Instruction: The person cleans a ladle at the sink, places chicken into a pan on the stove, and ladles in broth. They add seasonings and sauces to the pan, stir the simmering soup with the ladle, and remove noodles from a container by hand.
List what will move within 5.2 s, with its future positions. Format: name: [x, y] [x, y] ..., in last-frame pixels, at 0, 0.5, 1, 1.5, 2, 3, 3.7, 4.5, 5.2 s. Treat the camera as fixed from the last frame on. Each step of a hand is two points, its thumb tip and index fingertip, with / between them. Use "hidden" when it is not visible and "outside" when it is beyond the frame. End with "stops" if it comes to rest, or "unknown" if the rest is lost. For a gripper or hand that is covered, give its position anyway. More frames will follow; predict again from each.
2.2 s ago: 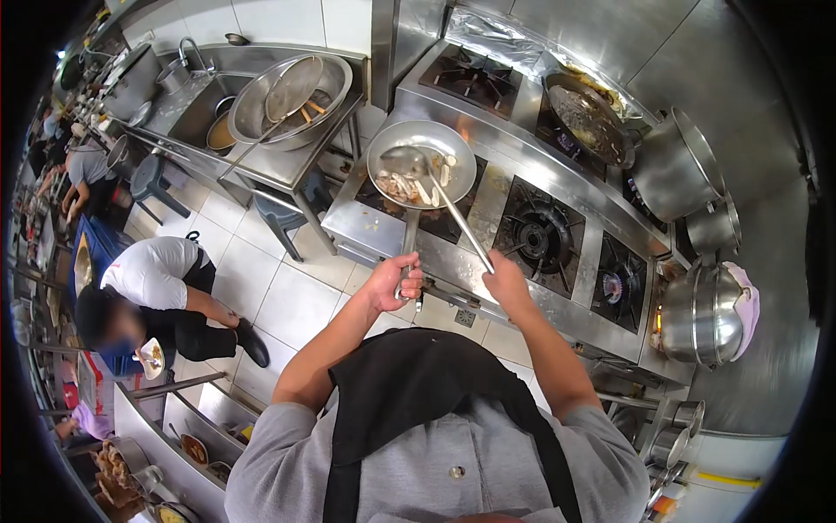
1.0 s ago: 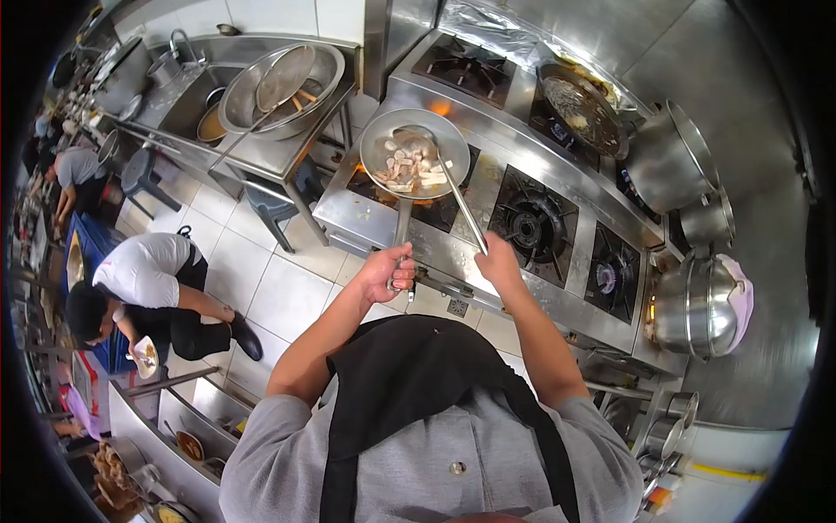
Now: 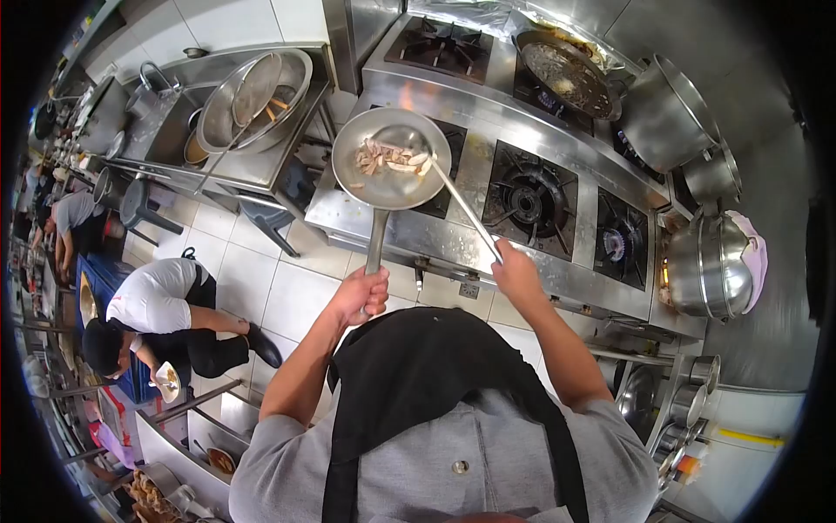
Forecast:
steel frying pan: [391, 160] [392, 154] [398, 151] [582, 143] [685, 175] [692, 169] [723, 178] [728, 201] [720, 198]
steel ladle with wooden handle: [466, 209] [458, 194] [482, 190] [723, 184] [745, 135] [711, 133] [742, 149] [744, 211] [736, 207]
left hand: [387, 270]/[379, 277] [390, 255]/[378, 266] [381, 262]/[375, 268] [502, 266]/[496, 265] [658, 250]/[655, 249] [677, 236]/[672, 235] [703, 236]/[700, 240] [701, 253]/[704, 256] [695, 252]/[696, 253]
right hand: [497, 263]/[501, 252] [488, 255]/[491, 243] [497, 258]/[503, 251] [727, 257]/[726, 258] [761, 157]/[759, 156] [724, 150]/[723, 148] [757, 174]/[760, 175] [767, 242]/[769, 242] [754, 253]/[759, 251]

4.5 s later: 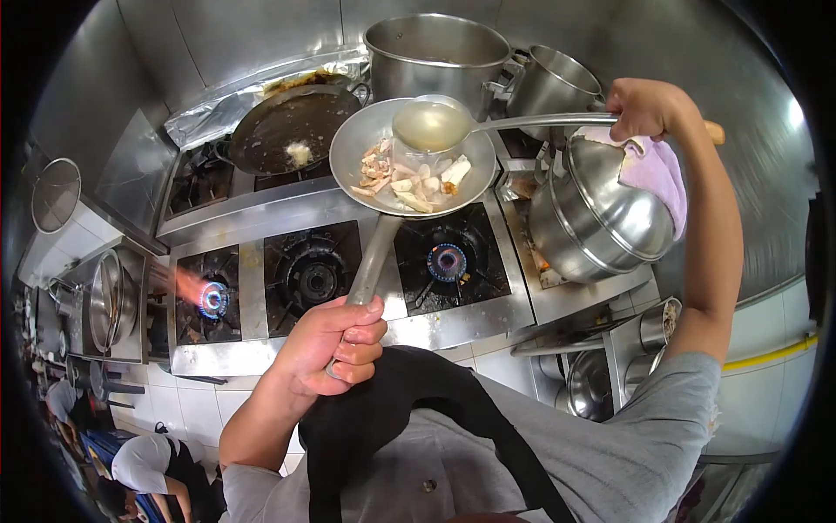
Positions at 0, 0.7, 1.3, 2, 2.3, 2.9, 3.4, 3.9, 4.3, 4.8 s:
steel frying pan: [413, 161] [423, 167] [424, 160] [421, 157] [417, 156] [417, 147] [385, 182] [278, 301] [227, 307] [191, 301]
steel ladle with wooden handle: [543, 120] [543, 122] [491, 30] [476, 51] [480, 50] [529, 29] [539, 95] [375, 311] [325, 337] [425, 426]
left hand: [373, 305]/[373, 310] [382, 298]/[383, 299] [386, 274]/[389, 274] [381, 268]/[381, 270] [377, 268]/[379, 270] [376, 276]/[371, 281] [313, 342]/[307, 348] [233, 421]/[230, 427] [211, 417]/[210, 422] [191, 393]/[190, 401]
right hand: [626, 136]/[631, 132] [621, 167]/[628, 157] [526, 29]/[523, 29] [506, 52]/[502, 47] [513, 61]/[519, 54] [581, 44]/[589, 38] [636, 127]/[640, 116] [435, 362]/[444, 356] [352, 402]/[371, 411] [428, 479]/[439, 488]

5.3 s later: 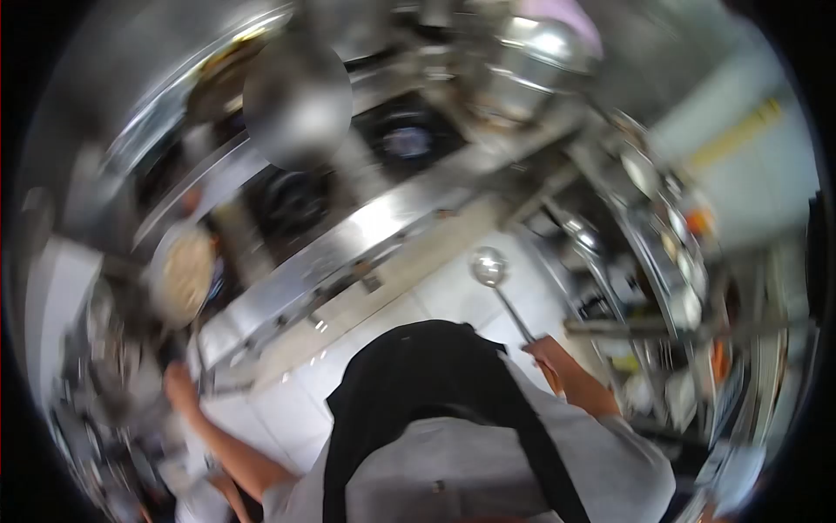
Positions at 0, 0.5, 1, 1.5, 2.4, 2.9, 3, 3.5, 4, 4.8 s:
steel ladle with wooden handle: [515, 318] [581, 293] [620, 172] [688, 189] [711, 203] [687, 188] [688, 189] [698, 196] [706, 198] [692, 240]
small metal spoon: hidden [710, 281] [695, 268] [703, 264] [718, 243] [685, 248] [685, 250] [687, 253] [707, 259] [692, 275]
left hand: [184, 365]/[180, 362] [578, 295]/[590, 283] [630, 179]/[621, 186] [697, 150]/[690, 165] [715, 182]/[710, 196] [696, 155]/[690, 170] [697, 156]/[690, 171] [704, 168]/[698, 184] [710, 174]/[704, 190] [699, 257]/[702, 260]
right hand: [519, 356]/[530, 356] [579, 305]/[579, 312] [689, 284]/[688, 283] [695, 279]/[695, 277] [714, 259]/[715, 260] [686, 260]/[686, 258] [686, 262]/[686, 260] [695, 261]/[692, 264] [713, 274]/[714, 272] [698, 263]/[697, 256]

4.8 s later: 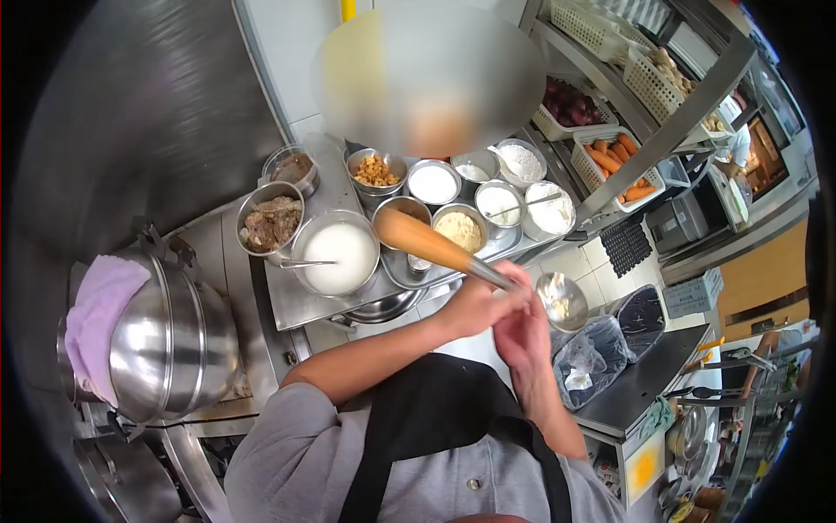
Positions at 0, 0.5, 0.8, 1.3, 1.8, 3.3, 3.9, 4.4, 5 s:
steel ladle with wooden handle: [486, 273] [557, 424] [551, 431] [558, 423] [517, 469] outside stops
squeeze bottle of dark sauce: hidden hidden [362, 117] [361, 160] outside outside outside hidden hidden
left hand: [523, 301]/[529, 282] [361, 140]/[346, 120] [372, 134]/[365, 118] [413, 157]/[401, 143] outside outside outside outside unknown
right hand: [528, 285]/[515, 276] [559, 397]/[558, 406] [534, 446]/[532, 454] [548, 444]/[546, 448] [547, 472]/[543, 469] outside stops

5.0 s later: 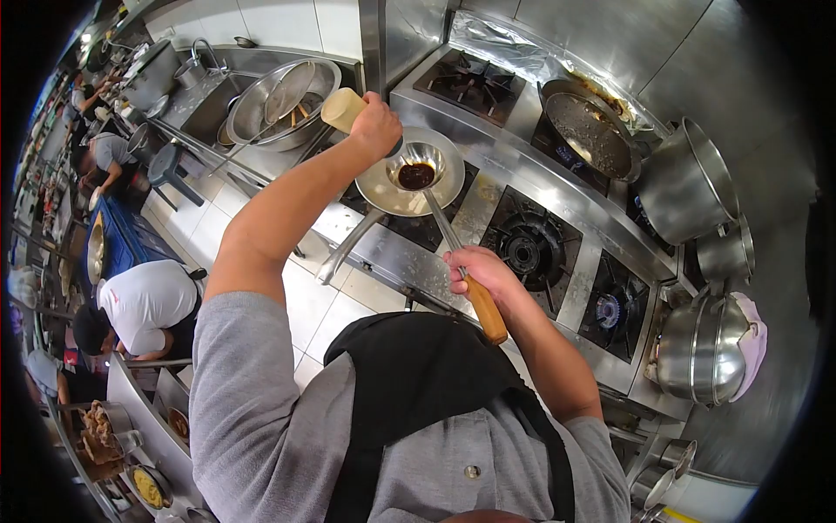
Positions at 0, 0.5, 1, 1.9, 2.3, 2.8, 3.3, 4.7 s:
steel ladle with wooden handle: [449, 235] [450, 237] [454, 236] [451, 232] [458, 230] [456, 222] [436, 207] [471, 229]
squeeze bottle of dark sauce: [361, 120] [361, 126] [362, 125] [357, 135] [349, 158] [274, 228] [251, 279] [273, 322]
left hand: [384, 132]/[383, 124] [384, 135]/[386, 125] [385, 136]/[385, 128] [373, 141]/[382, 129] [357, 175]/[344, 145] [287, 230]/[269, 211] [262, 280]/[245, 262] [282, 319]/[260, 303]
right hand: [448, 257]/[452, 260] [451, 260]/[453, 263] [455, 260]/[457, 264] [453, 256]/[456, 260] [461, 255]/[466, 261] [470, 266]/[469, 267] [468, 258]/[462, 255] [482, 261]/[479, 259]

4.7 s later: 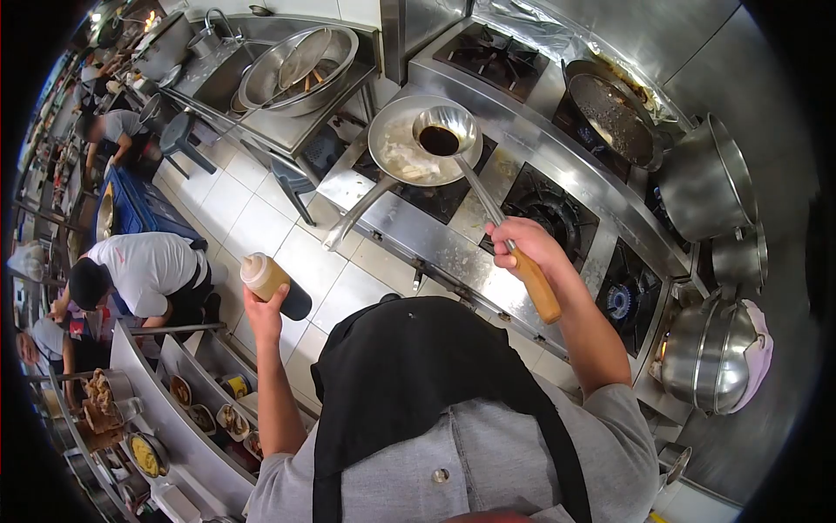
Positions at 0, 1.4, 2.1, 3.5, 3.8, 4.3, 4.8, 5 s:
steel ladle with wooden handle: [486, 200] [476, 183] [475, 175] [458, 198] [476, 193] [464, 192] [446, 200] [459, 206]
squeeze bottle of dark sauce: [276, 288] [271, 271] [274, 266] [281, 259] [278, 249] stops
left hand: [284, 285]/[263, 268] [278, 271]/[260, 254] [282, 265]/[264, 249] [292, 261]/[275, 245] [289, 249]/[273, 234] stops
right hand: [496, 234]/[493, 232] [479, 213]/[485, 220] [478, 211]/[485, 220] [473, 235]/[473, 237] [489, 238]/[498, 234] [467, 229]/[476, 228] [456, 238]/[458, 241] [468, 256]/[474, 258]

